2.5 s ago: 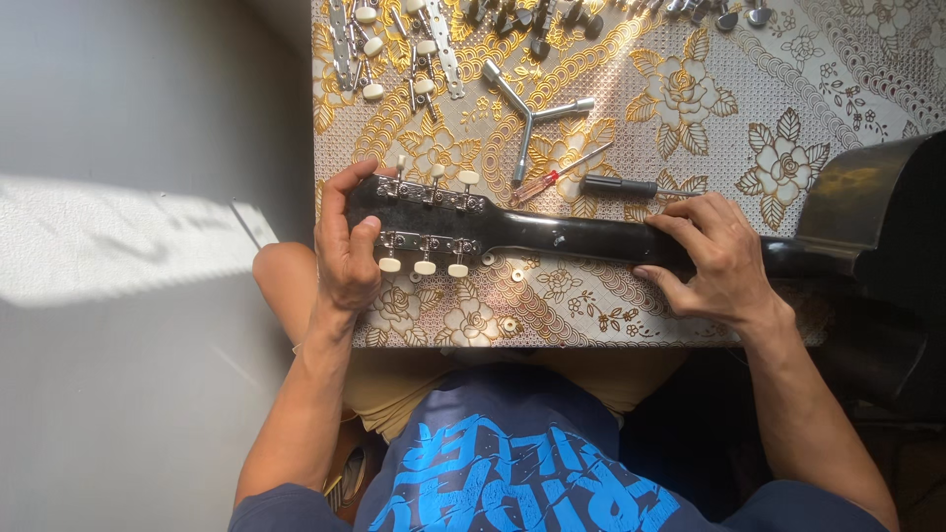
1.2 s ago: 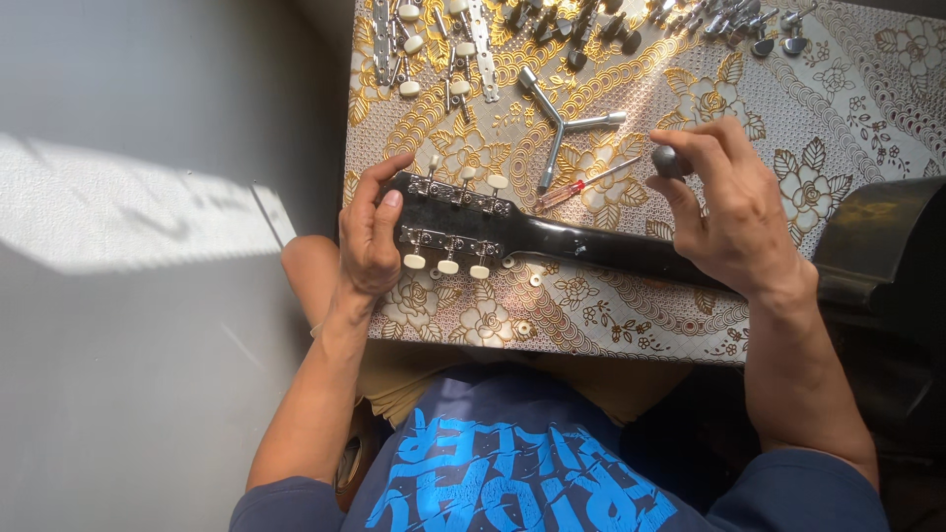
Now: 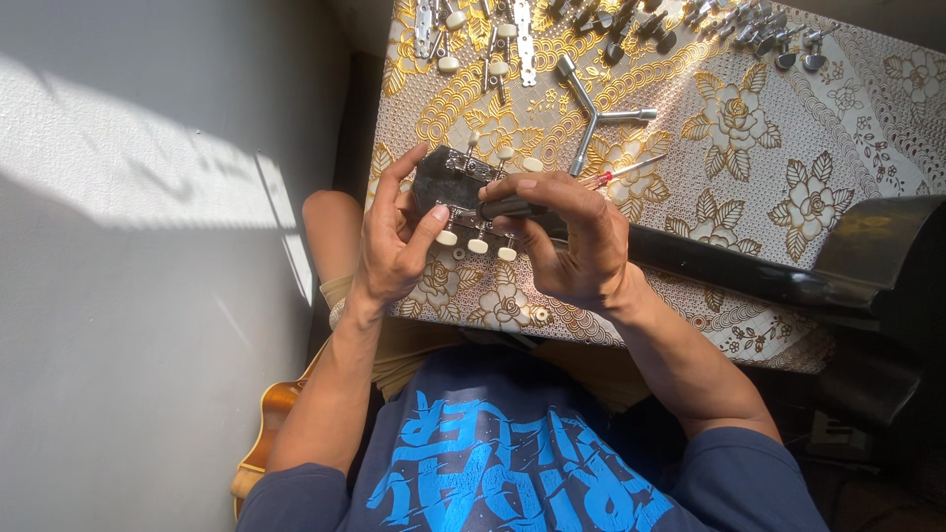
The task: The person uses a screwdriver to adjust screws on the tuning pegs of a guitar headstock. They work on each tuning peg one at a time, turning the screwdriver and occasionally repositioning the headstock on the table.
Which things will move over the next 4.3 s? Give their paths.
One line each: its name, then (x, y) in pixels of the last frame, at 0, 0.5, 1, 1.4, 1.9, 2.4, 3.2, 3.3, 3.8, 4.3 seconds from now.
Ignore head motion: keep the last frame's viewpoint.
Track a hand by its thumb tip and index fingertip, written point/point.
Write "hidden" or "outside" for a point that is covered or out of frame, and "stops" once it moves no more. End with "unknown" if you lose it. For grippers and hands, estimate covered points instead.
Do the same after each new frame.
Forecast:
black-handled screwdriver: (510, 208) (498, 219) (486, 224) (486, 222) (483, 213) (492, 212) (491, 212) (494, 213) stops
left hand: (440, 208)/(424, 148) (437, 208)/(422, 147) (433, 208)/(417, 149) (432, 207)/(419, 148) (432, 203)/(416, 146) (436, 199)/(415, 145) (439, 200)/(419, 149) (439, 200)/(419, 149) (433, 248)/(416, 148) (439, 219)/(416, 145)
right hand: (500, 215)/(519, 184) (493, 232)/(515, 206) (485, 246)/(490, 213) (496, 233)/(498, 218) (487, 225)/(492, 209) (503, 230)/(510, 211) (499, 230)/(504, 219) (495, 233)/(508, 215) (498, 223)/(508, 207) (503, 224)/(516, 209)

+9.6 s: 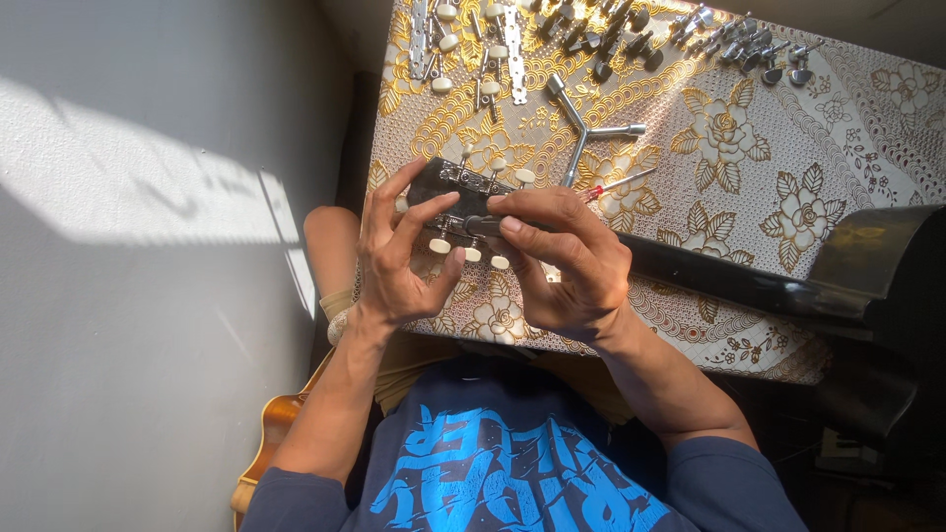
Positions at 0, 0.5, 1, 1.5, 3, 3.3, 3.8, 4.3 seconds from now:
left hand: (464, 252)/(457, 196) (460, 230)/(455, 223) stops

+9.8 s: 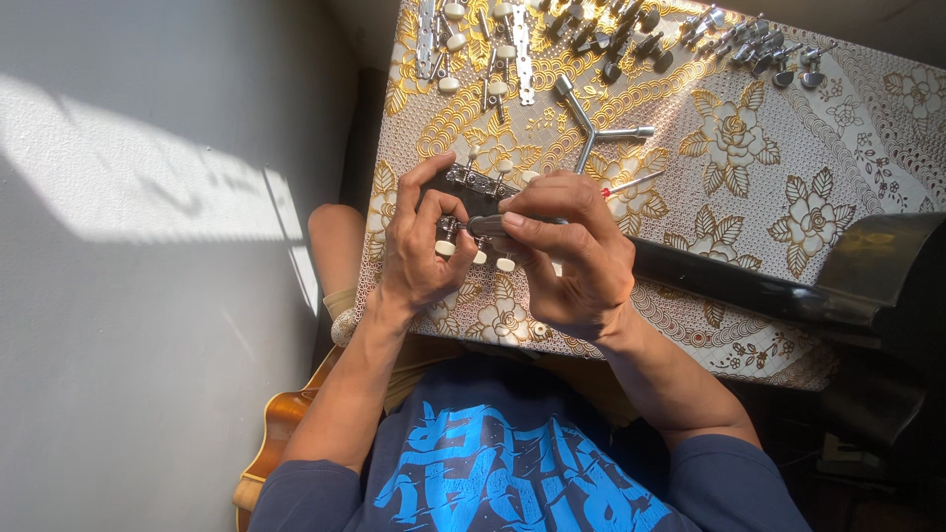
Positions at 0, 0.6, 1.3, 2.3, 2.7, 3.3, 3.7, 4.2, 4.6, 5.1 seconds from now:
black acoustic guitar: (671, 267) (671, 268) (672, 269) (671, 268) (671, 269) (670, 269) (671, 267) (671, 269) (659, 262) (654, 259)
black-handled screwdriver: (489, 226) (488, 233) (489, 232) (490, 233) (491, 235) (489, 238) (485, 238) (495, 239) (664, 166) (654, 190)
right hand: (497, 237)/(501, 222) (490, 249)/(498, 235) (496, 242)/(504, 231) (501, 246)/(500, 231) (495, 248)/(499, 237) (483, 256)/(499, 242) (478, 263)/(494, 243) (516, 251)/(505, 237) (648, 165)/(644, 152) (643, 190)/(642, 185)

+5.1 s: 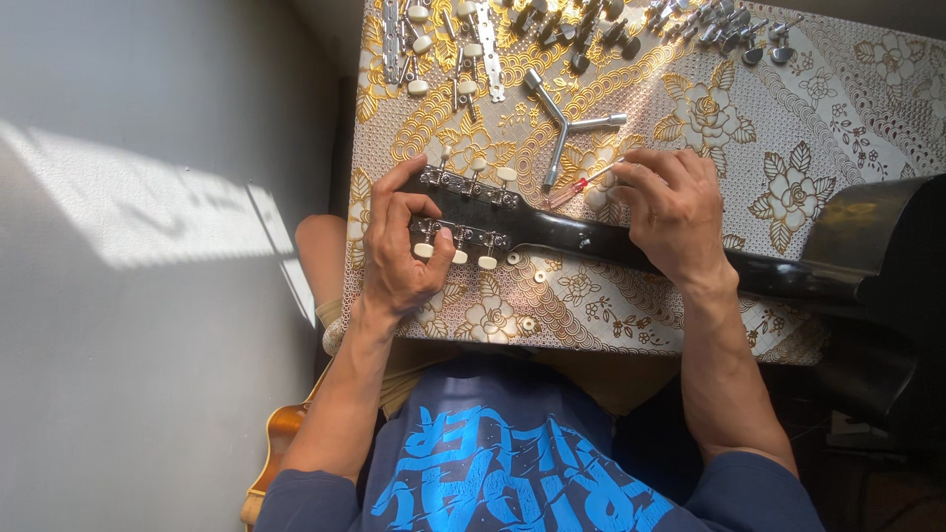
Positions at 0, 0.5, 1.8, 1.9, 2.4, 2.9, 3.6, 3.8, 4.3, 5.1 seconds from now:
black-handled screwdriver: (627, 179) (666, 193) stops
tuning peg with cream knob: (424, 247) (424, 247) (428, 246) (428, 246) (426, 245) (433, 241) (385, 235) (362, 229) (350, 204) hidden
left hand: (443, 231)/(436, 221) (442, 231)/(434, 210) (432, 248)/(431, 253) (432, 249)/(429, 252) (434, 244)/(421, 248) (439, 243)/(433, 242) (389, 251)/(382, 242) (368, 235)/(356, 227) (345, 210)/(333, 196) (397, 131)/(392, 122)
right hand: (615, 179)/(614, 175) (463, 225)/(431, 235) (450, 235)/(460, 239) (449, 234)/(458, 236) (449, 234)/(458, 236) (448, 233)/(458, 234) (453, 235)/(460, 234) (455, 237)/(462, 237) (474, 214)/(479, 213) (465, 148)/(473, 152)

